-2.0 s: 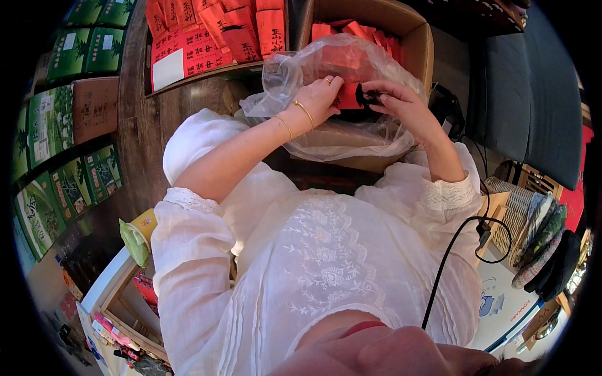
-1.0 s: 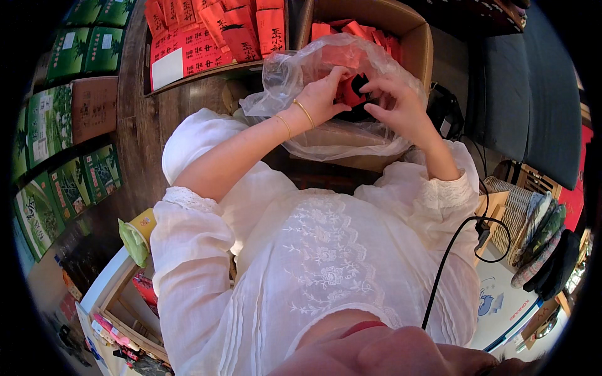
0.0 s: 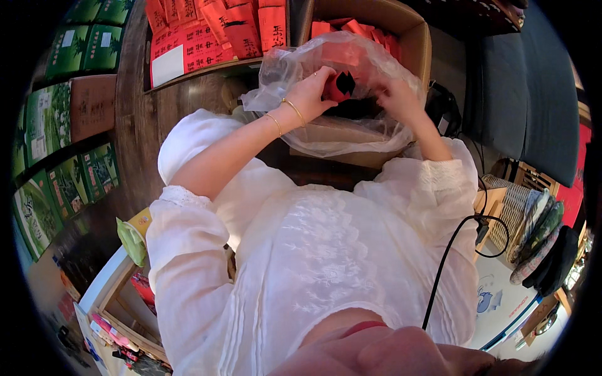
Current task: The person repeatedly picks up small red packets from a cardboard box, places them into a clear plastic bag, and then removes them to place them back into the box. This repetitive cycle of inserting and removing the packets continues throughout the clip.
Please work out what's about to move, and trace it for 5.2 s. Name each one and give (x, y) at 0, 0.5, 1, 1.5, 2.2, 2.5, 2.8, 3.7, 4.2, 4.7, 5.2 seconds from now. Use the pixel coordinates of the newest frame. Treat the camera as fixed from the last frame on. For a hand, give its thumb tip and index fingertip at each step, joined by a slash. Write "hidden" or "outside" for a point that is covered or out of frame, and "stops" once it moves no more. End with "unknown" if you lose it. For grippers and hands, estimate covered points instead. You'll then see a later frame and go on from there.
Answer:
red tea packet: (339, 86) (338, 75) (343, 76) (346, 77) (342, 76) (344, 77) (347, 90) (353, 83) (357, 86) (357, 78) (358, 74)
left hand: (334, 102)/(333, 74) (331, 94)/(329, 63) (337, 92)/(333, 62) (339, 94)/(333, 66) (337, 92)/(330, 66) (336, 95)/(332, 66) (336, 101)/(338, 76) (346, 99)/(345, 71) (348, 99)/(349, 67) (349, 92)/(348, 61) (351, 90)/(346, 58)
right hand: (377, 94)/(371, 86) (333, 112)/(327, 107) (347, 99)/(347, 95) (343, 142)/(350, 140) (340, 140)/(344, 139) (349, 132)/(353, 131) (365, 94)/(369, 94) (338, 110)/(337, 107) (347, 113)/(347, 109) (352, 116)/(353, 110) (356, 118)/(357, 110)

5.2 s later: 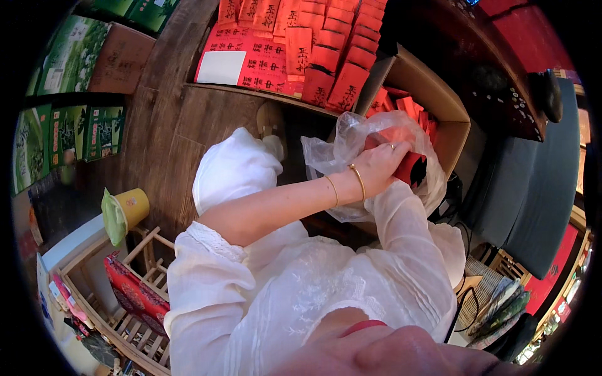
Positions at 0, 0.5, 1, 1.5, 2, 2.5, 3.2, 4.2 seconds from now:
red tea packet: (408, 167) (406, 162) (390, 166) (391, 169) (384, 175) (383, 172) (388, 171) (326, 35)
clump of dark tea leaves: hidden hidden (424, 180) (414, 181) (407, 186) hidden hidden hidden
left hand: (396, 177)/(405, 150) (394, 173)/(405, 147) (379, 175)/(391, 155) (377, 176)/(392, 156) (370, 185)/(385, 162) (369, 183)/(383, 159) (380, 182)/(390, 159) (326, 81)/(315, 58)
right hand: (373, 181)/(376, 174) (357, 170)/(361, 159) (418, 191)/(421, 177) (413, 187)/(412, 175) (415, 189)/(406, 179) (408, 190)/(406, 180) (406, 194)/(415, 172) (425, 177)/(419, 164)

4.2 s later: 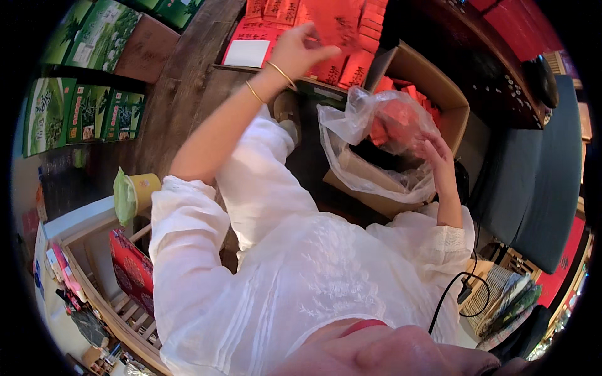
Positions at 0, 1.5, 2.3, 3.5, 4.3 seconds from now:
red tea packet: hidden hidden (417, 84) (406, 139) (383, 131)
left hand: (335, 54)/(326, 39) (373, 158)/(383, 147) (370, 151)/(377, 136) (384, 149)/(397, 124) (373, 144)/(373, 122)
right hand: (427, 142)/(421, 132) (410, 103)/(410, 101) (438, 93)/(439, 93) (427, 164)/(421, 155) (380, 165)/(372, 158)

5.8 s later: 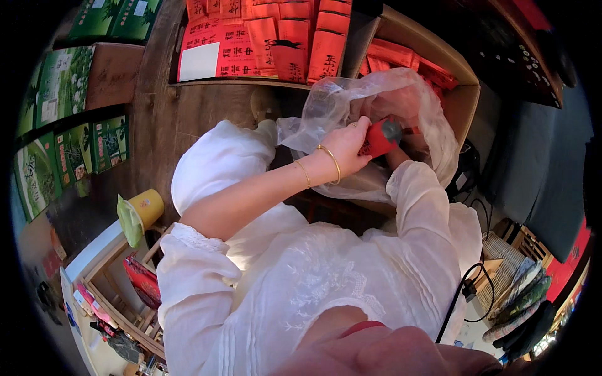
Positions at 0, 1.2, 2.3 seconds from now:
right hand: (369, 137)/(376, 128) (401, 156)/(402, 141) (399, 165)/(398, 148)

